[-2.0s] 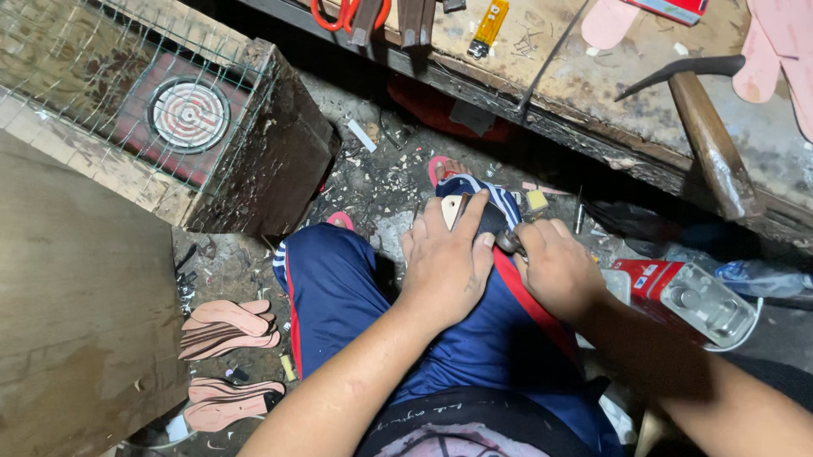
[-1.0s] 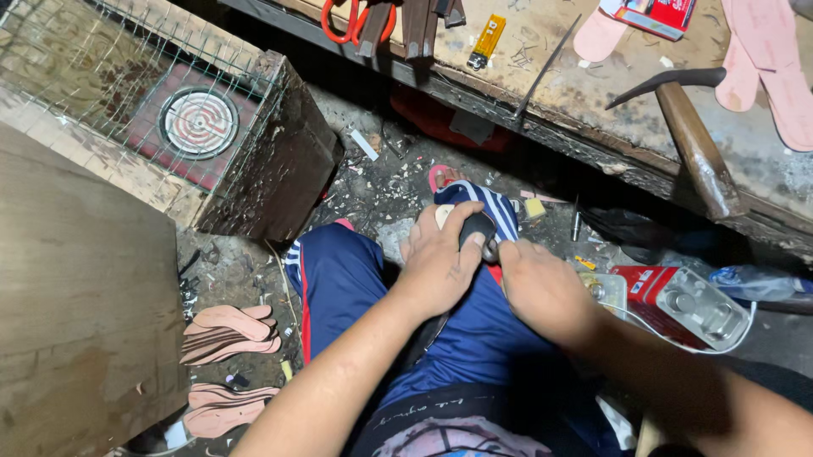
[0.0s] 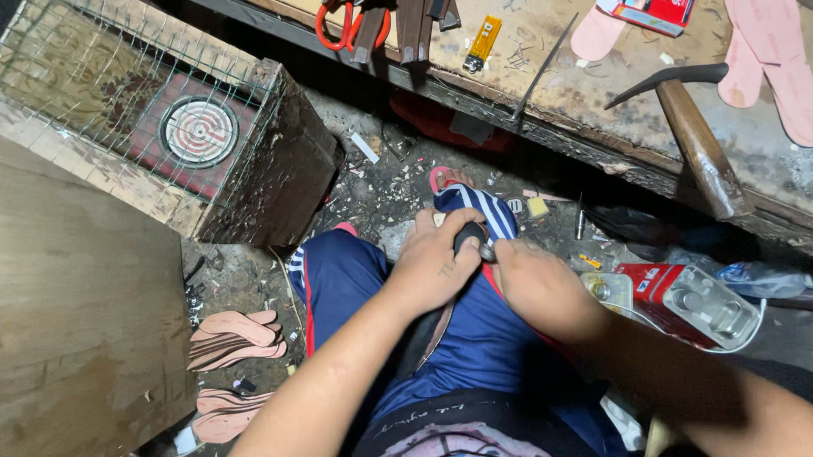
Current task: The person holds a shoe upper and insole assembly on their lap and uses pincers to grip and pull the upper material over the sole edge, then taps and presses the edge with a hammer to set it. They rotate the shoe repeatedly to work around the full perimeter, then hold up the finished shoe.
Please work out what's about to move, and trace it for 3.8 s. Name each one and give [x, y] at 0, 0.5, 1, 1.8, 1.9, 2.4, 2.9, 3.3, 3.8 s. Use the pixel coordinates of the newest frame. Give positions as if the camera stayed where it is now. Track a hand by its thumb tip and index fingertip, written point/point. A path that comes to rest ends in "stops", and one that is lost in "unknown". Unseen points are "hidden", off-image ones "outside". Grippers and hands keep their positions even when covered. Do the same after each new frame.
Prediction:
black shoe on a wooden last: [429, 317] [475, 232] [437, 317] [442, 330] [444, 333] [424, 348] [431, 375] [398, 358] [465, 321]
metal pincers with grey handles: [490, 255] [516, 255] [507, 286] [486, 340] [479, 345] [464, 356] [489, 393] [485, 353] [515, 346]
left hand: [474, 246]/[478, 216] [496, 259]/[497, 223] [465, 259]/[474, 233] [447, 348]/[461, 307] [448, 349]/[463, 310] [437, 363]/[440, 323] [440, 390]/[437, 346] [399, 335]/[407, 286] [468, 353]/[480, 289]
right hand: [495, 266]/[506, 261] [521, 278]/[532, 262] [506, 310]/[498, 288] [486, 381]/[484, 354] [495, 366]/[485, 346] [472, 359]/[479, 344] [500, 397]/[505, 383] [480, 384]/[463, 356] [511, 379]/[501, 350]

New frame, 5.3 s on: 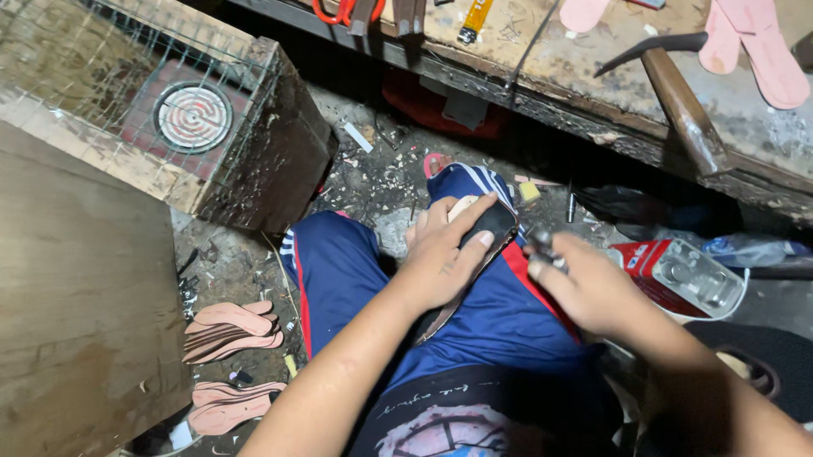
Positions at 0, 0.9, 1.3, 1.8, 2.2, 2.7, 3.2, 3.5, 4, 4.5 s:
black shoe on a wooden last: [483, 235] [497, 220] [494, 216] [488, 210] [488, 208] [493, 209] [494, 207] [490, 222] [465, 261] [419, 279]
metal pincers with grey handles: [546, 255] [527, 238] [520, 253] [515, 245] [515, 243] [520, 244] [523, 243] [509, 243] [487, 284] [470, 296]
left hand: [485, 243]/[487, 198] [502, 262]/[525, 206] [504, 247]/[520, 204] [502, 240]/[510, 197] [502, 235]/[511, 199] [510, 237]/[518, 200] [512, 235]/[519, 203] [500, 232]/[506, 205] [476, 279]/[478, 242] [430, 292]/[423, 246]
right hand: [533, 270]/[533, 253] [547, 258]/[543, 236] [547, 265]/[544, 249] [532, 252]/[536, 247] [535, 257]/[539, 251] [534, 259]/[546, 254] [528, 261]/[546, 254] [520, 248]/[528, 244] [498, 285]/[508, 278] [466, 326]/[443, 311]

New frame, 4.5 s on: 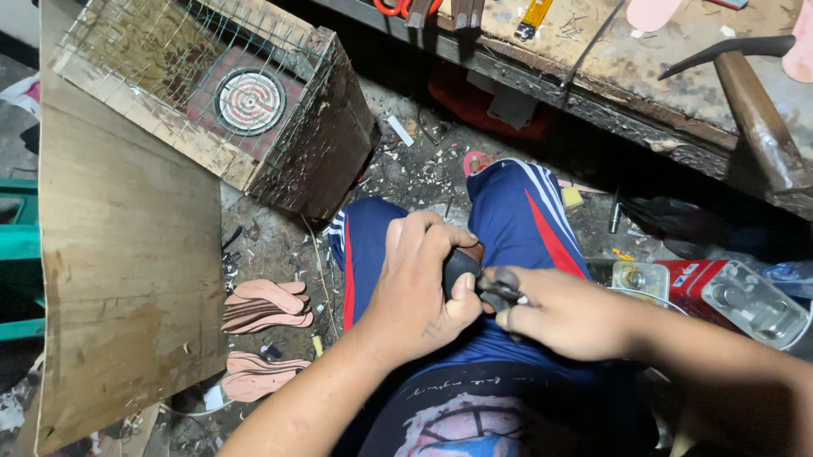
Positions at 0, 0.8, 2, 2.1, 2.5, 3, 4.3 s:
black shoe on a wooden last: [460, 269] [474, 285] [476, 252] [471, 250] [487, 265] [466, 242] [427, 254]
metal pincers with grey handles: [506, 293] [518, 306] [550, 341] stops
wooden-handled cobbler's hammer: [751, 104] [751, 104] [751, 104] [751, 104] [753, 93] [622, 236] [732, 270]
left hand: [469, 283]/[467, 237] [481, 304]/[489, 269] [485, 277]/[483, 221] [489, 268]/[486, 200] [527, 250]/[571, 185] [507, 262]/[490, 198] [482, 275]/[462, 216]
right hand: [500, 321]/[478, 305] [546, 306]/[542, 291] [552, 367]/[532, 314] [587, 295]/[598, 254] [733, 143]/[786, 112] [614, 250]/[599, 251] [555, 288]/[573, 261]

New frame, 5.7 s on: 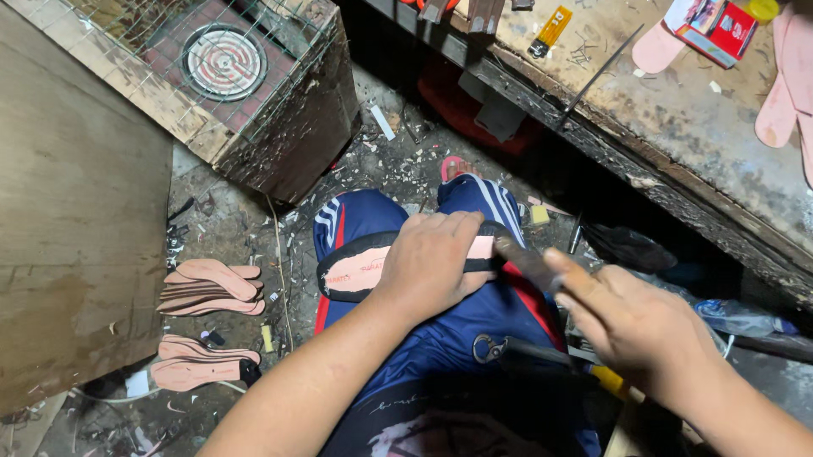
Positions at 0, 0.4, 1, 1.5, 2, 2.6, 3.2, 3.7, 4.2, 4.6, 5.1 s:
black shoe on a wooden last: [394, 264] [391, 265] [401, 270] [441, 285] [404, 282] [386, 299] [400, 340] [357, 449] [379, 266] [392, 265] [391, 258]
wooden-handled cobbler's hammer: [559, 282] [646, 274] [573, 289] [668, 376] [618, 390] [538, 354] [499, 295] [406, 377] [407, 332] [475, 379] [519, 287]
left hand: [484, 280]/[478, 217] [487, 284]/[471, 224] [489, 291]/[480, 231] [470, 313]/[443, 239] [442, 321]/[378, 244] [423, 332]/[353, 261] [361, 299]/[419, 266] [340, 408]/[371, 427] [286, 221]/[321, 219] [301, 213]/[330, 226] [314, 226]/[329, 241]
right hand: [574, 311]/[559, 263] [612, 278]/[608, 215] [575, 324]/[578, 276] [621, 363]/[615, 295] [557, 358]/[556, 309] [551, 357]/[558, 293] [472, 317]/[474, 289] [403, 437]/[410, 372] [447, 338]/[449, 299] [446, 351]/[447, 328] [541, 304]/[557, 247]

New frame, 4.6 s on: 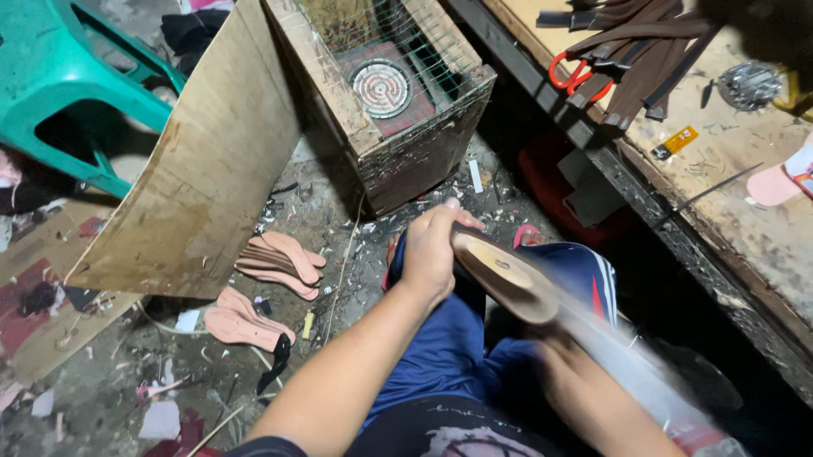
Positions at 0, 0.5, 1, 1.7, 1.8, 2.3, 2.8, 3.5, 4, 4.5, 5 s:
black shoe on a wooden last: [502, 273] [505, 266] [535, 263] [531, 269] [533, 267] [539, 267] [540, 269] [541, 266] [546, 269] [539, 264] [535, 249]
wooden-handled cobbler's hammer: [597, 349] [639, 308] [621, 311] [625, 314] [626, 318] [636, 301] [630, 286] [668, 300] [640, 290] [629, 305] [624, 305]
left hand: [447, 207]/[463, 225] [457, 219]/[457, 236] [522, 278]/[506, 249] [522, 280]/[504, 252] [525, 277]/[506, 249] [527, 282]/[514, 249] [525, 287]/[513, 253] [532, 279]/[514, 249] [535, 282]/[519, 250] [534, 268]/[511, 245] [539, 243]/[500, 232]
right hand: [533, 355]/[538, 337] [628, 347]/[655, 305] [613, 338]/[627, 306] [617, 337]/[633, 301] [619, 343]/[634, 311] [621, 326]/[635, 296] [621, 312]/[639, 282] [654, 331]/[675, 298] [640, 319]/[654, 287] [626, 330]/[642, 305] [616, 335]/[628, 310]

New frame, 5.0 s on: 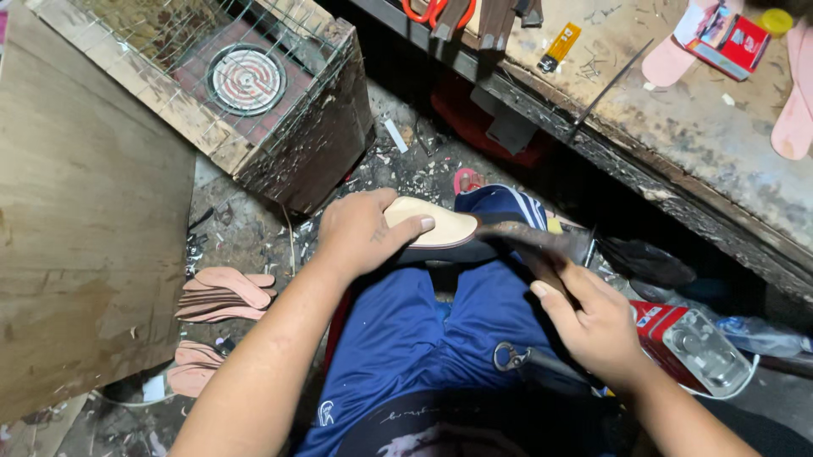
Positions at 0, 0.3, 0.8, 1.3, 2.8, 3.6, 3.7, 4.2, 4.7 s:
black shoe on a wooden last: [432, 231] [428, 228] [428, 229] [440, 249] [453, 252] [457, 250] [458, 251] [467, 247] [504, 233]
wooden-handled cobbler's hammer: [541, 258] [527, 276] [557, 256] [599, 251] [536, 317] [581, 273] [590, 273] [604, 270] [663, 276]
left hand: [431, 225]/[392, 222] [430, 220]/[394, 216] [427, 223]/[389, 221] [434, 262]/[395, 249] [437, 287]/[439, 216] [445, 304]/[444, 223] [446, 305]/[445, 225] [449, 299]/[449, 219] [522, 267]/[522, 221]
right hand: [541, 294]/[547, 261] [520, 296]/[521, 263] [555, 287]/[559, 249] [594, 284]/[608, 241] [540, 342]/[534, 304] [567, 308]/[579, 274] [586, 308]/[608, 265] [601, 297]/[627, 251] [653, 312]/[677, 250]

